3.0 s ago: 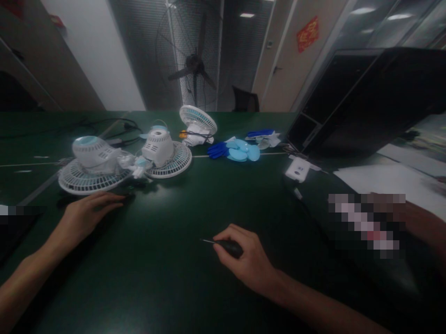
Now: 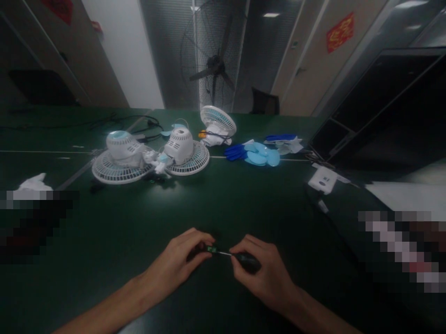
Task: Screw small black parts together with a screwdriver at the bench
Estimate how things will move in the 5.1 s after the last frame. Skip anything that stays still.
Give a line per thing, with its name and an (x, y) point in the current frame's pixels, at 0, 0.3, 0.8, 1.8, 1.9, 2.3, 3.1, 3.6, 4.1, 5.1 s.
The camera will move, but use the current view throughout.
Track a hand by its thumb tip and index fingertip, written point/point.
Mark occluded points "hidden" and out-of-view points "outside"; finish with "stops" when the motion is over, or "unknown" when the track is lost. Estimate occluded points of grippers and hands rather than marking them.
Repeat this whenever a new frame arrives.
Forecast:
small black plastic part: (207, 250) (206, 250) (206, 250) (200, 236) (199, 235) (197, 230) (209, 250) (173, 207) (145, 190) (139, 190)
left hand: (208, 255)/(214, 246) (209, 256)/(215, 246) (209, 257)/(217, 249) (124, 195)/(133, 184) (126, 191)/(132, 184) (194, 231)/(203, 227) (209, 256)/(218, 249) (171, 211)/(175, 205) (144, 195)/(143, 186) (134, 191)/(130, 188)
right hand: (237, 259)/(232, 258) (235, 258)/(229, 257) (232, 258)/(226, 254) (237, 257)/(231, 254) (236, 257)/(231, 254) (236, 254)/(232, 254) (230, 261)/(223, 258) (235, 256)/(230, 253) stops

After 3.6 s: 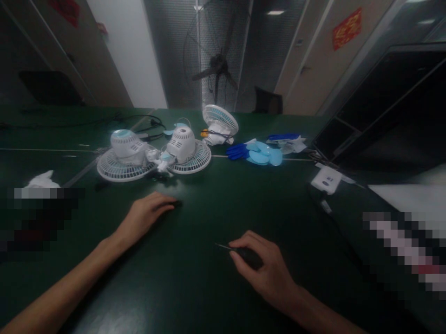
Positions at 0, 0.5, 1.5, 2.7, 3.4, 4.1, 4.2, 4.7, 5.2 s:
small black plastic part: (175, 204) (148, 188) (142, 187) (157, 191) (204, 242) (196, 225) (180, 209) (205, 249) (142, 186)
left hand: (172, 209)/(177, 202) (147, 193)/(146, 183) (137, 188)/(134, 185) (157, 195)/(157, 190) (209, 247)/(216, 242) (191, 230)/(200, 224) (174, 214)/(180, 207) (198, 257)/(212, 252) (137, 194)/(140, 184)

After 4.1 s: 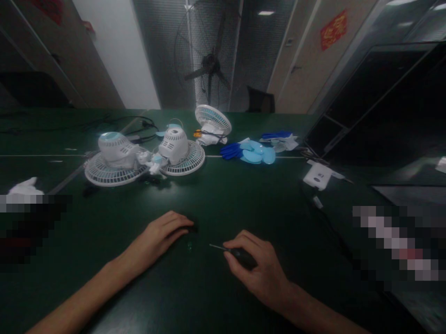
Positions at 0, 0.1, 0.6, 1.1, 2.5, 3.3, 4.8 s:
small black plastic part: (190, 227) (173, 212) (200, 252) (133, 190) (124, 188) (132, 189) (203, 246)
left hand: (185, 233)/(194, 227) (167, 218)/(174, 210) (193, 260)/(206, 254) (129, 199)/(132, 188) (119, 191)/(117, 187) (130, 195)/(130, 186) (206, 254)/(212, 247)

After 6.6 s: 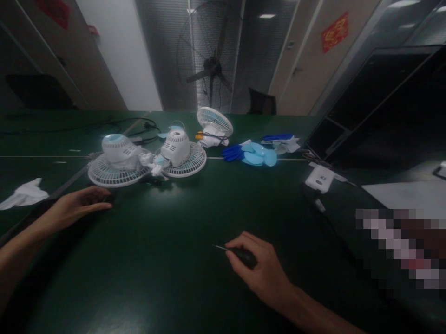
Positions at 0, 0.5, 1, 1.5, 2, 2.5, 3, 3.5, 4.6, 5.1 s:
small black plastic part: (108, 199) (150, 207) (199, 249) (196, 242) (180, 227) (166, 215) (201, 253) (192, 241) hidden hidden
left hand: (109, 203)/(110, 197) (152, 213)/(155, 204) (206, 258)/(210, 250) (198, 245)/(203, 238) (105, 192)/(99, 191) (167, 220)/(169, 215) (207, 261)/(211, 254) (194, 243)/(197, 237) (114, 199)/(107, 200) (116, 194)/(111, 191)
right hand: (232, 254)/(227, 254) (231, 253)/(226, 253) (228, 259)/(222, 258) (229, 255)/(225, 253) (230, 253)/(226, 251) (230, 254)/(226, 253) (230, 262)/(225, 263) (228, 256)/(224, 255) stops

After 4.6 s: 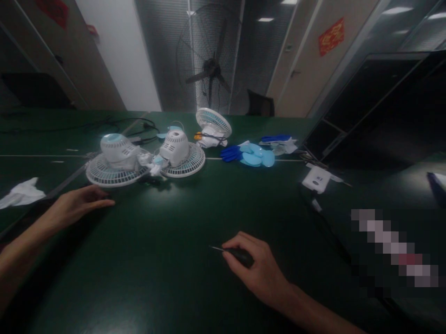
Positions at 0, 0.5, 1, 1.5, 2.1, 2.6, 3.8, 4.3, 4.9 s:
small black plastic part: hidden hidden (197, 249) (198, 251) (140, 200) (128, 197) (129, 194) stops
left hand: (113, 199)/(105, 199) (115, 193)/(109, 191) (205, 259)/(206, 252) (206, 263)/(209, 256) (137, 205)/(140, 197) (117, 200)/(116, 192) (121, 197)/(122, 192) (127, 195)/(127, 192) (127, 196)/(128, 193)

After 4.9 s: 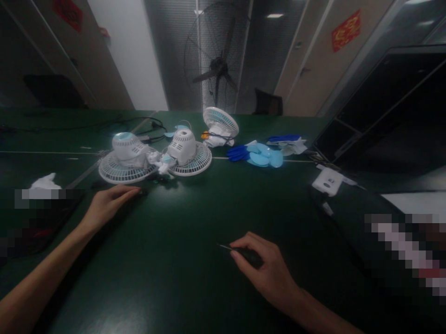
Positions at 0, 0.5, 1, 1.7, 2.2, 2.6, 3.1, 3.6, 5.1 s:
small black plastic part: (141, 192) (162, 203) (215, 242) (211, 245) (203, 242) (137, 194) (133, 196) (134, 194) (205, 250)
left hand: (137, 193)/(137, 190) (161, 210)/(165, 204) (213, 247)/(218, 241) (213, 252)/(223, 239) (193, 245)/(206, 240) (135, 200)/(136, 192) (129, 201)/(123, 201) (136, 197)/(132, 194) (211, 257)/(215, 252)

